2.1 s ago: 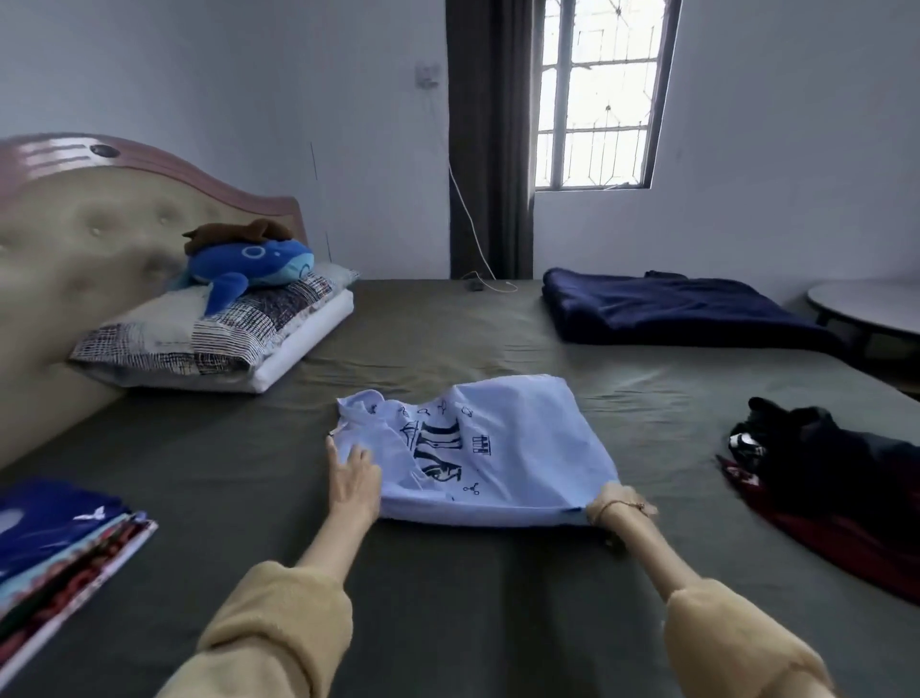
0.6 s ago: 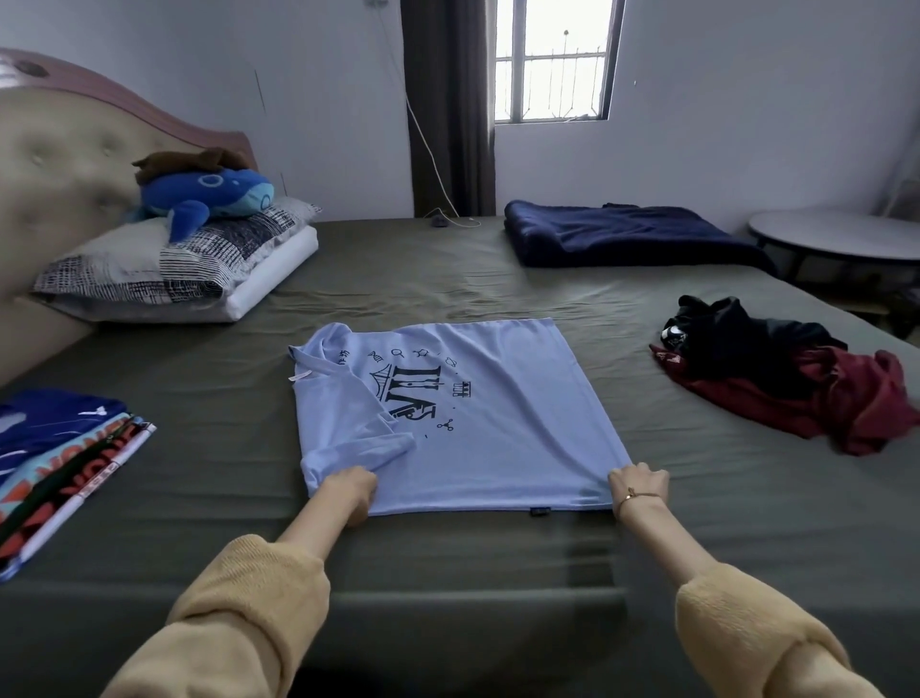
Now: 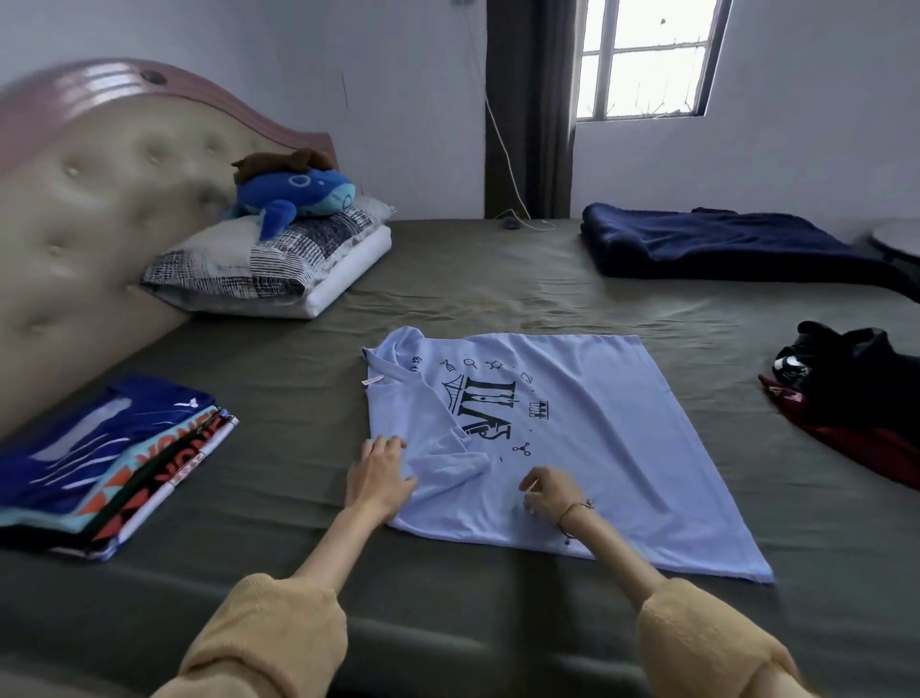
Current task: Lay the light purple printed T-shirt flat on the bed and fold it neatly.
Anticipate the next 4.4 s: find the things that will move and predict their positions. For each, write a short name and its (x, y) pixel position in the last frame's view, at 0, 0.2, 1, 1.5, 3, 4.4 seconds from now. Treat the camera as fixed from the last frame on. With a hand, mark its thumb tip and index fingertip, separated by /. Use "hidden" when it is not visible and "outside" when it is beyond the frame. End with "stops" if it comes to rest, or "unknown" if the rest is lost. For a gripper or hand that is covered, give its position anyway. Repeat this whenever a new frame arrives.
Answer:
light purple printed T-shirt: (520, 436) (522, 431) (471, 411) (472, 411) (480, 425) (486, 423)
left hand: (411, 469)/(405, 440) (420, 481)/(415, 464) (264, 461)/(272, 477) (292, 493)/(289, 505) (256, 570)/(246, 570) (325, 499)/(322, 469)
right hand: (532, 493)/(523, 490) (459, 459)/(473, 482) (282, 499)/(278, 483) (355, 494)/(379, 511) (393, 548)/(399, 526) (408, 501)/(429, 466)

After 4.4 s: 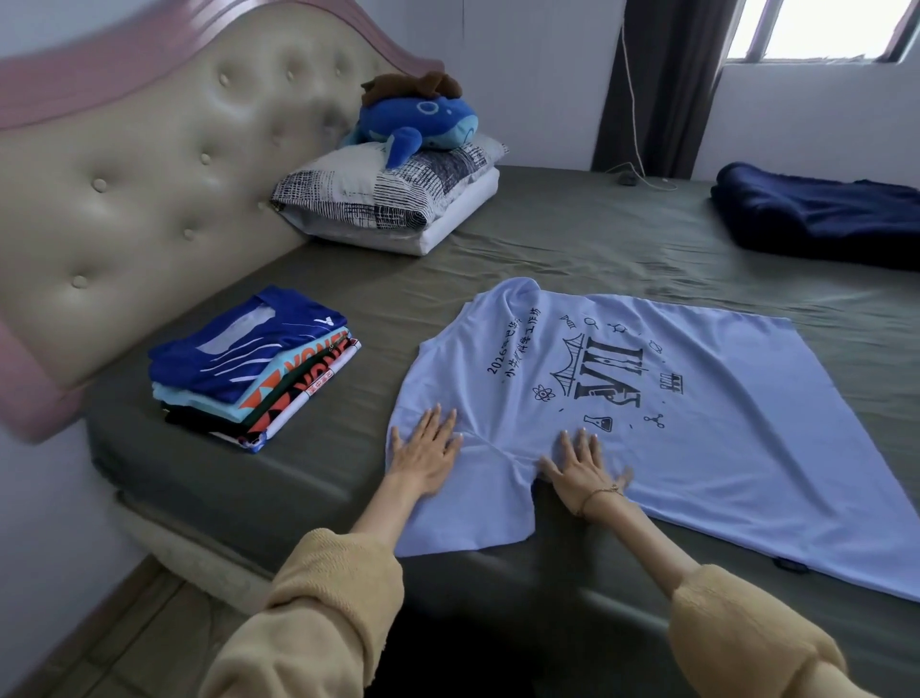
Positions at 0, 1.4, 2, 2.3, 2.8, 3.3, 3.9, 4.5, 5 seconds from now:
light purple printed T-shirt: (637, 391) (628, 395) (628, 396) (635, 378) (637, 387) (651, 378) (645, 342) (639, 304) (622, 304)
left hand: (456, 436)/(451, 407) (554, 325)/(565, 313) (623, 306)/(611, 309) (628, 296)/(609, 294) (631, 301)/(611, 309) (637, 302)/(624, 316) (564, 283)/(561, 296) (523, 250)/(528, 253) (529, 247)/(540, 241)
right hand: (542, 455)/(561, 425) (736, 378)/(730, 376) (765, 345)/(760, 319) (789, 325)/(791, 322) (800, 334)/(806, 338) (655, 295)/(657, 291) (584, 282)/(598, 301) (596, 272)/(595, 265) (575, 259)/(578, 249)

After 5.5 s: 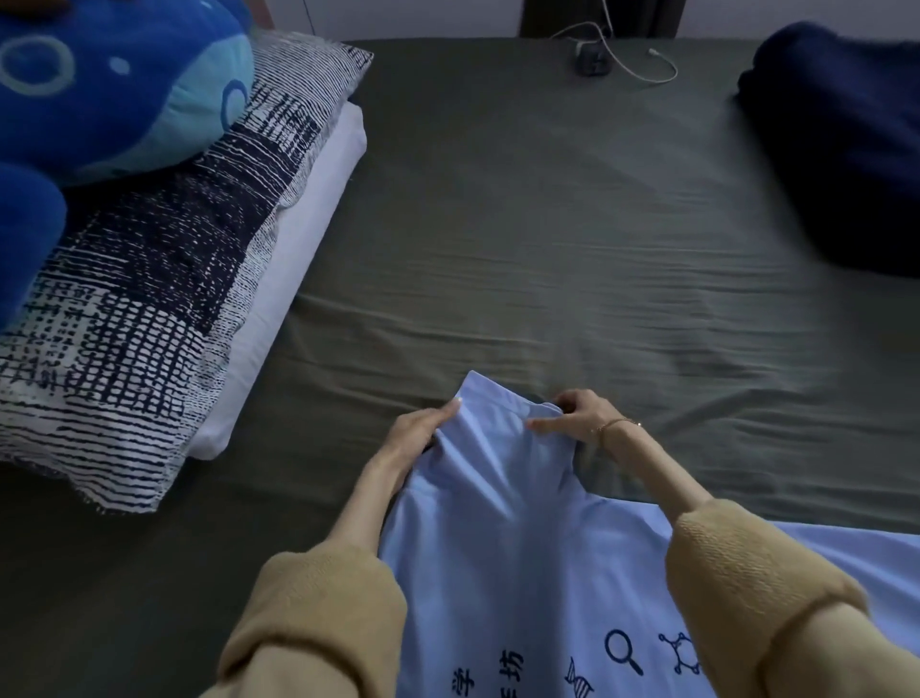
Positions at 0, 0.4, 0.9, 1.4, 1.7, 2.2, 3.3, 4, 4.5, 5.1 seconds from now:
light purple printed T-shirt: (618, 633) (617, 642) (620, 640) (642, 658) (639, 657) outside outside outside outside outside
left hand: (463, 410)/(465, 429) (463, 433)/(458, 436) (461, 430)/(462, 430) (462, 419)/(460, 430) (457, 406)/(450, 426) (410, 484)/(406, 493) (344, 593)/(330, 621) (306, 613)/(285, 644) outside outside
right hand: (521, 424)/(546, 422) (523, 401)/(526, 394) (517, 387)/(543, 395) (560, 414)/(580, 411) (557, 418)/(579, 413) (566, 414)/(580, 416) (406, 624)/(413, 546) outside/(323, 690) outside outside

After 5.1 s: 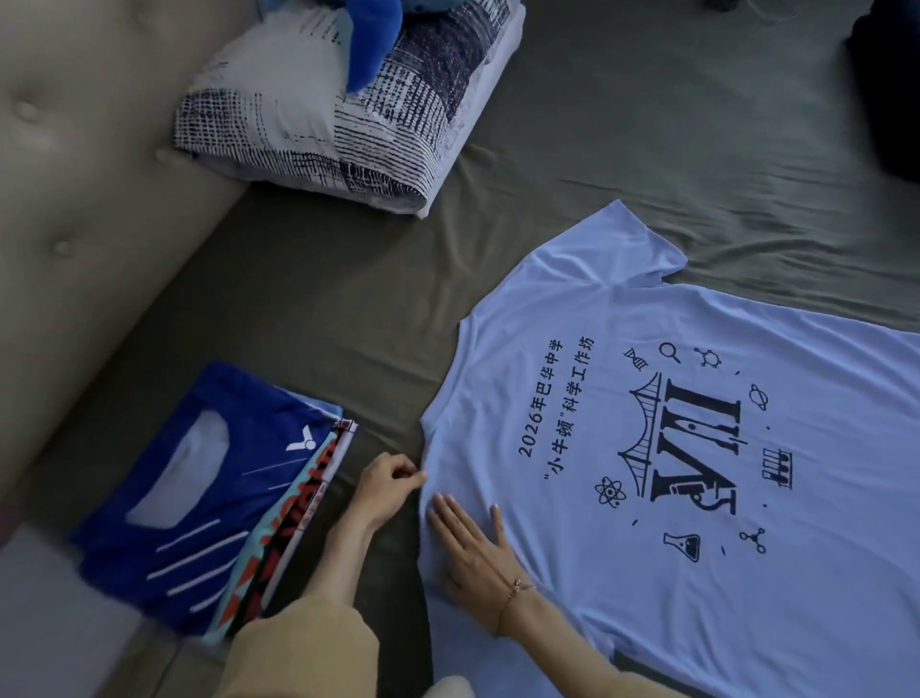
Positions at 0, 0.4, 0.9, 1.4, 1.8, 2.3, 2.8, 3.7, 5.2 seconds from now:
light purple printed T-shirt: (722, 461) (721, 470) (730, 480) (746, 495) (746, 493) (741, 484) (721, 474) (732, 481) (740, 476)
left hand: (425, 472)/(420, 481) (417, 506)/(408, 523) (453, 617)/(429, 620) outside outside outside/(416, 657) (573, 583)/(566, 565) (836, 572)/(828, 571) (815, 406)/(782, 364)
right hand: (435, 558)/(432, 499) (497, 636)/(469, 573) (580, 642)/(597, 614) (612, 692)/(623, 652) (599, 648)/(618, 637) (602, 640)/(598, 634) (708, 630)/(691, 615) outside (897, 451)/(878, 438)

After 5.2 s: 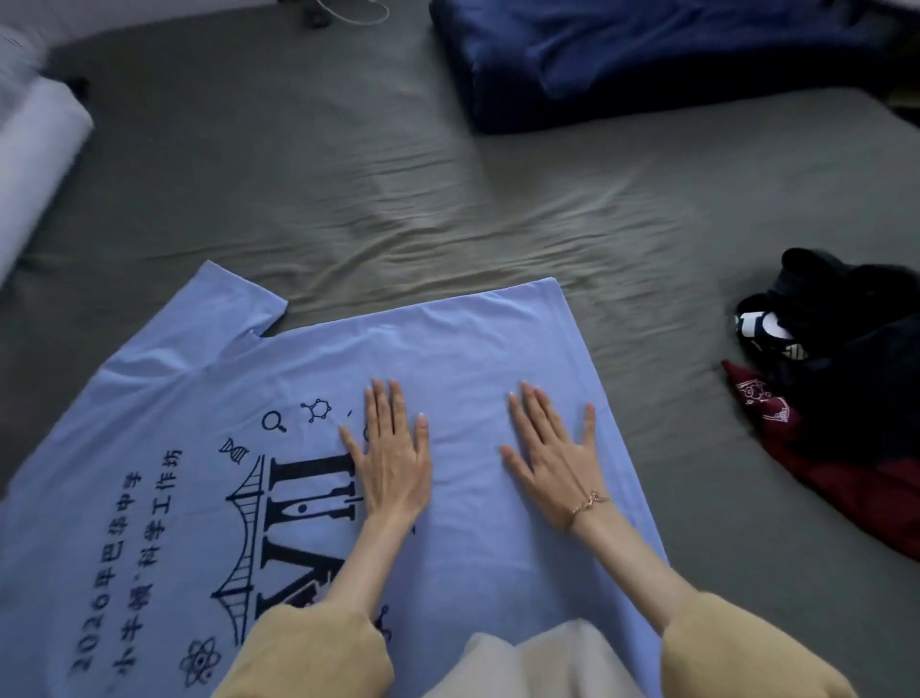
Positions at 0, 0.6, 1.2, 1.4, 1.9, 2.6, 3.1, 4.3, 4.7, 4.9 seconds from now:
light purple printed T-shirt: (367, 540) (337, 574) outside outside outside (345, 692) (356, 565) (343, 610) (340, 597) (346, 602)
left hand: (420, 415)/(387, 378) (369, 666)/(344, 601) outside outside outside outside (182, 590)/(207, 562) outside/(298, 639) outside/(230, 643) outside/(239, 652)
right hand: (509, 425)/(520, 404) (550, 616)/(582, 540) outside/(532, 687) outside outside (671, 656)/(653, 619) (637, 515)/(640, 508) (650, 672)/(591, 589) (643, 664)/(580, 572) (638, 663)/(597, 577)

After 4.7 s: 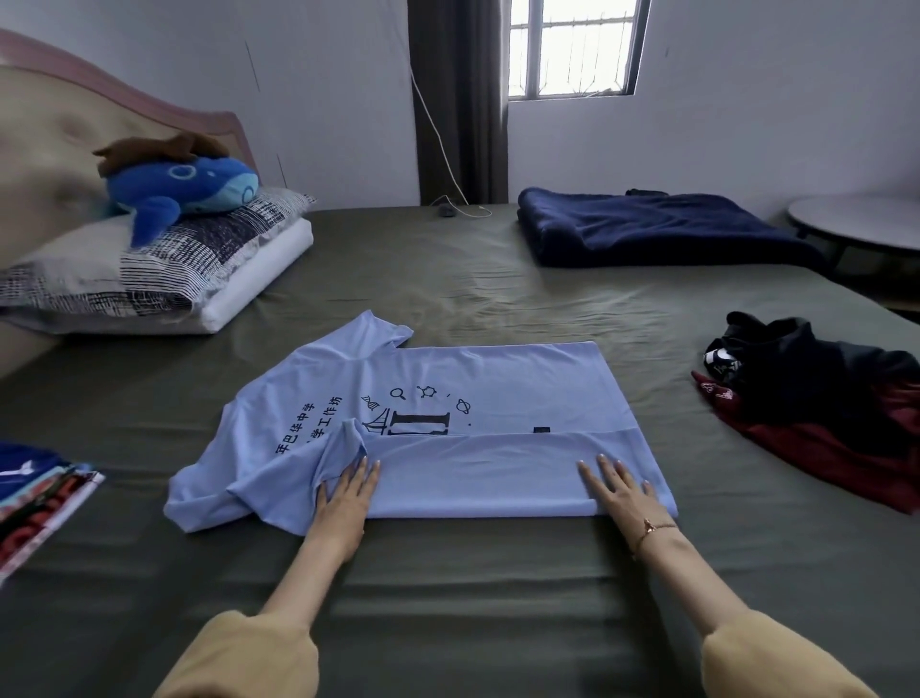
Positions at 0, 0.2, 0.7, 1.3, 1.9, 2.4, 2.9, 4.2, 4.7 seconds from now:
light purple printed T-shirt: (440, 429) (442, 434) (452, 493) (468, 548) (474, 549) (458, 545) (456, 533) (455, 539) (448, 541)
left hand: (340, 513)/(368, 449) (339, 521)/(372, 456) (332, 595)/(374, 518) (340, 672)/(388, 580) (284, 598)/(323, 569) (170, 686)/(204, 630) (184, 536)/(165, 585) (145, 625)/(96, 630) (148, 613)/(158, 613)
right hand: (632, 533)/(588, 454) (629, 535)/(599, 462) (687, 628)/(641, 524) outside/(695, 583) (483, 601)/(456, 565) (348, 613)/(334, 601) (331, 471)/(352, 501) (327, 513)/(354, 492) (246, 590)/(232, 589)

